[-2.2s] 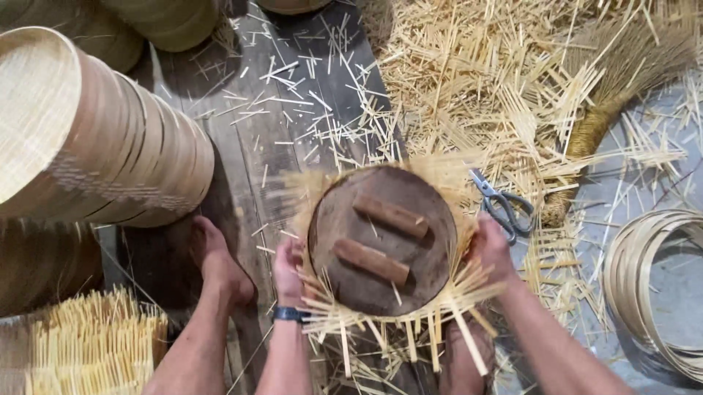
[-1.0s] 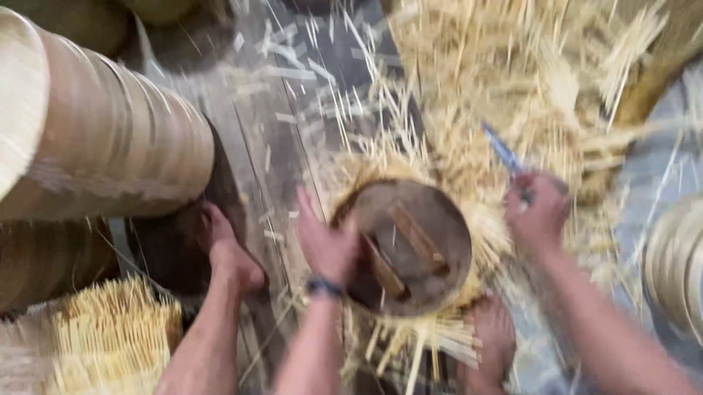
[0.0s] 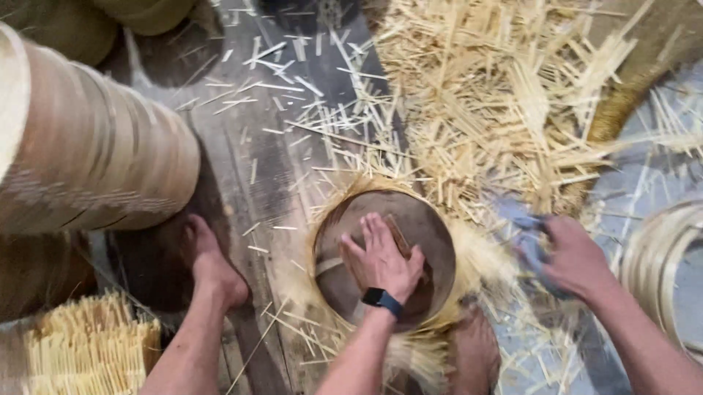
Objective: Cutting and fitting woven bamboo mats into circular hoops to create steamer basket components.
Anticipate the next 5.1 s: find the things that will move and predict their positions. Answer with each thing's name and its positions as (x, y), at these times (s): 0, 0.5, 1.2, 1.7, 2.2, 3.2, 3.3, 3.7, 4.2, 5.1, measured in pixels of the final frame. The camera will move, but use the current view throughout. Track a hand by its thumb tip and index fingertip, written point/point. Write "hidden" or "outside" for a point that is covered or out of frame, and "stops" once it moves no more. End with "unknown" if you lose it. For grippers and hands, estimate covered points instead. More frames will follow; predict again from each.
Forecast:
round dark wooden mold with two handles: (383, 260) (379, 253) (371, 252) (375, 255) (371, 261) (378, 258) (377, 259) (377, 258) (374, 259) (373, 262)
blue-gray scissors: (529, 237) (461, 213) (446, 203) (454, 203) (434, 207) (463, 243) (455, 241) (451, 220) (434, 205) (427, 205)
round woven bamboo tray: (383, 262) (380, 256) (371, 254) (375, 257) (371, 263) (377, 261) (377, 261) (376, 260) (374, 261) (373, 264)
left hand: (414, 243)/(372, 209) (414, 252)/(391, 215) (387, 274)/(400, 234) (400, 288)/(399, 246) (377, 216)/(317, 256) (411, 236)/(337, 229) (411, 236)/(338, 230) (411, 240)/(337, 231) (408, 254)/(345, 227) (405, 286)/(381, 229)
right hand: (526, 242)/(543, 225) (478, 228)/(489, 219) (468, 201)/(475, 201) (458, 221)/(479, 209) (463, 211)/(468, 198) (464, 261)/(488, 246) (460, 258)/(484, 257) (449, 236)/(479, 218) (461, 223)/(466, 214) (455, 214)/(462, 198)

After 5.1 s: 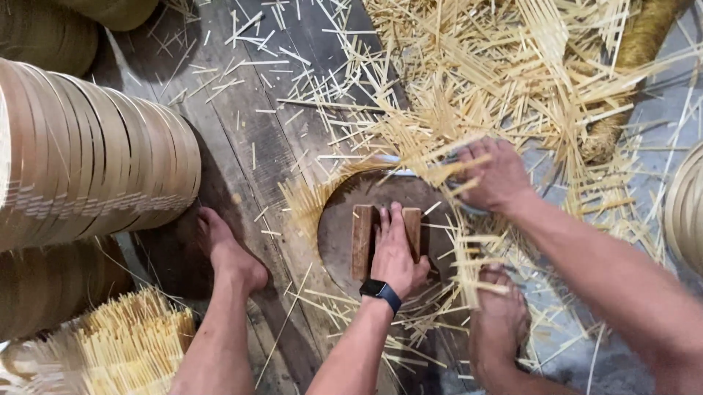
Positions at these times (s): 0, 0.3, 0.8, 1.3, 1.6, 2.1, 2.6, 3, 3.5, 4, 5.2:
blue-gray scissors: (439, 173) (478, 168) (467, 182) (463, 181) (446, 176) (456, 185) (551, 210) (640, 234) (566, 54) (532, 200) (514, 196)
heap of bamboo offcuts: (492, 75) (492, 75) (492, 75) (492, 75) (492, 75) (492, 75) (492, 75) (492, 75) outside (506, 19) (506, 19)
left hand: (422, 259)/(391, 203) (404, 266)/(405, 212) (399, 269)/(409, 226) (404, 226)/(340, 225) (400, 208)/(339, 227) (416, 228)/(351, 208) (425, 249)/(367, 203) (426, 251)/(366, 205) (426, 253)/(366, 202) (374, 179)/(368, 167) (403, 176)/(388, 171)
right hand: (470, 179)/(477, 162) (502, 186)/(524, 172) (491, 191)/(510, 182) (488, 189)/(501, 175) (464, 176)/(476, 182) (486, 191)/(487, 184) (480, 155)/(489, 156) (649, 258)/(669, 258) (574, 48)/(598, 46) (522, 207)/(541, 202) (456, 225)/(465, 227)

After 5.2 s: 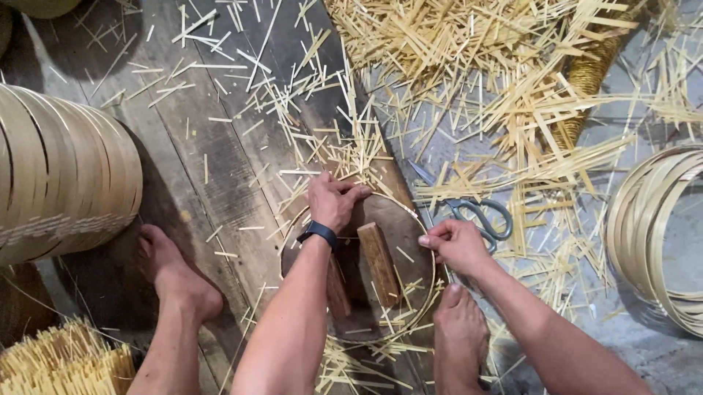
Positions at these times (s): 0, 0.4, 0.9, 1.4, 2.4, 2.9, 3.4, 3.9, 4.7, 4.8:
round dark wooden mold with two handles: (358, 267) (363, 264) (365, 264) (369, 248) (345, 262) (396, 296) (412, 253) (384, 268) (329, 299) (329, 299)
round woven bamboo tray: (358, 268) (363, 264) (366, 261) (370, 241) (325, 261) (364, 279) (287, 249) (361, 262) outside outside
left hand: (368, 190)/(353, 184) (298, 217)/(287, 233) (288, 248)/(284, 249) (319, 281)/(313, 280) (305, 299)/(293, 311) (312, 288)/(301, 237) (153, 218)/(183, 228) (287, 209)/(281, 201) outside outside
right hand: (421, 239)/(428, 240) (430, 261)/(440, 256) (433, 263)/(440, 262) (442, 241)/(446, 237) (335, 234)/(360, 217) (418, 267)/(400, 240) (432, 272)/(417, 251) (435, 311)/(430, 303) (435, 289)/(430, 283) (439, 283)/(435, 278)

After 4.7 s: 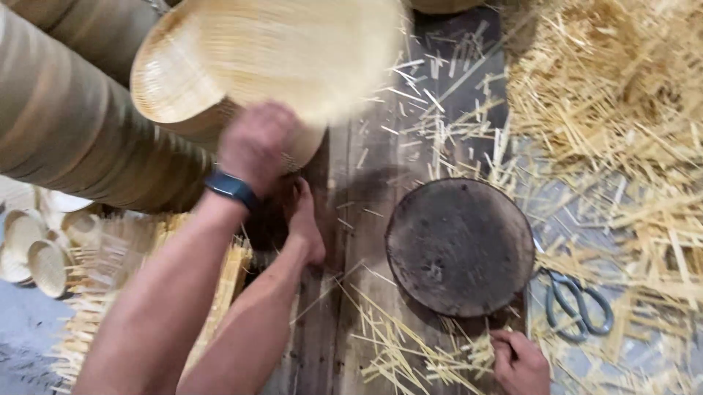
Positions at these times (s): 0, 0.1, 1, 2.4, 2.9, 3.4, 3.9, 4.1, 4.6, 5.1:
round woven bamboo tray: (297, 44) (200, 24) (174, 60) (169, 61) (172, 60) (171, 68) stops
square woven bamboo mat: (192, 318) (192, 318) (192, 318) (192, 318) (192, 318) (192, 318) (136, 327) (150, 323) (180, 331) (167, 327)
left hand: (282, 126)/(293, 119) (214, 89)/(231, 95) (194, 132)/(201, 106) (199, 106)/(206, 101) (208, 117)/(212, 97) (266, 182)/(251, 163) (183, 347)/(171, 336) (181, 336)/(170, 321) (253, 345)/(202, 321) (285, 246)/(265, 222)
right hand: (500, 341)/(497, 334) (502, 345)/(500, 339) (504, 342)/(502, 338) (505, 342)/(502, 337) (505, 345)/(502, 339) (505, 343)/(501, 336) (491, 326)/(488, 319) (495, 326)/(491, 318) (501, 331)/(495, 322) (501, 335)/(495, 325)

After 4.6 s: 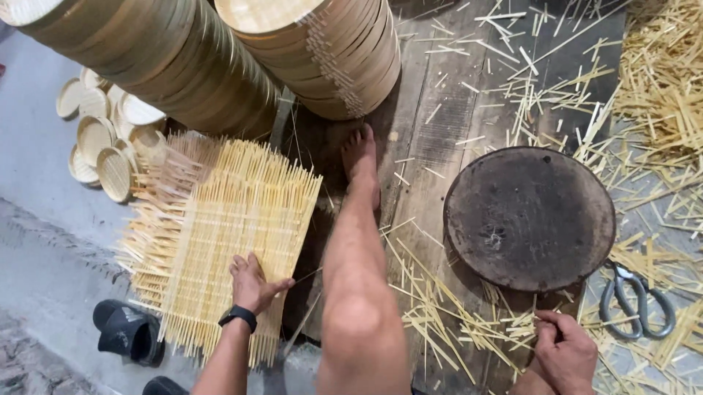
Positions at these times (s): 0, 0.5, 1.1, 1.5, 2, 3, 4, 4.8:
square woven bamboo mat: (239, 252) (226, 247) (534, 207) (558, 224) (554, 220) stops
thin bamboo hoop: hidden hidden hidden hidden hidden hidden (619, 231) (556, 202)
left hand: (293, 283)/(248, 252) (333, 197)/(318, 170) (446, 290)/(505, 278) (480, 241)/(462, 206) (487, 251)/(487, 209) (502, 290)/(532, 246) (500, 158)/(517, 171) (462, 173)/(464, 169)
right hand: (547, 321)/(542, 311) (548, 325)/(543, 314) (642, 297)/(614, 282) (618, 262)/(624, 259) (615, 261)/(634, 261) outside outside (673, 235)/(677, 221)

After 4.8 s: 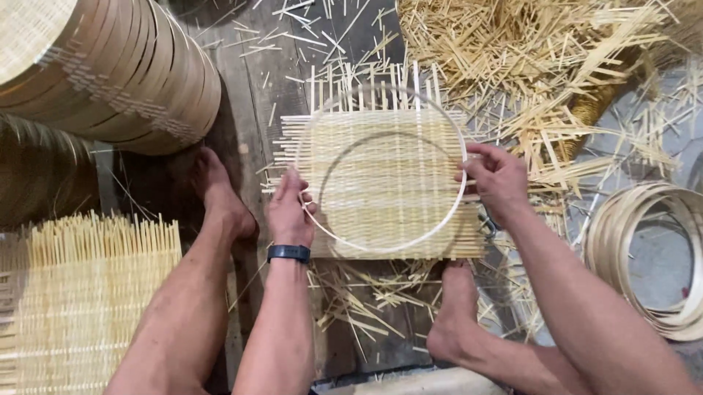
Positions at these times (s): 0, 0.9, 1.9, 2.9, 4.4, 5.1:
square woven bamboo mat: (379, 179) (379, 179) (379, 179) (381, 179) (360, 177) (379, 173)
thin bamboo hoop: (380, 168) (375, 190) (377, 195) (383, 197) (360, 177) (379, 171)
left hand: (291, 172)/(293, 166) (306, 197)/(301, 195) (310, 193)/(304, 190) (370, 119)/(366, 131) (257, 179)/(261, 188) (281, 170)/(298, 169)
right hand: (466, 162)/(466, 148) (444, 180)/(452, 175) (437, 192)/(444, 185) (387, 126)/(383, 128) (527, 141)/(542, 153) (464, 171)/(459, 179)

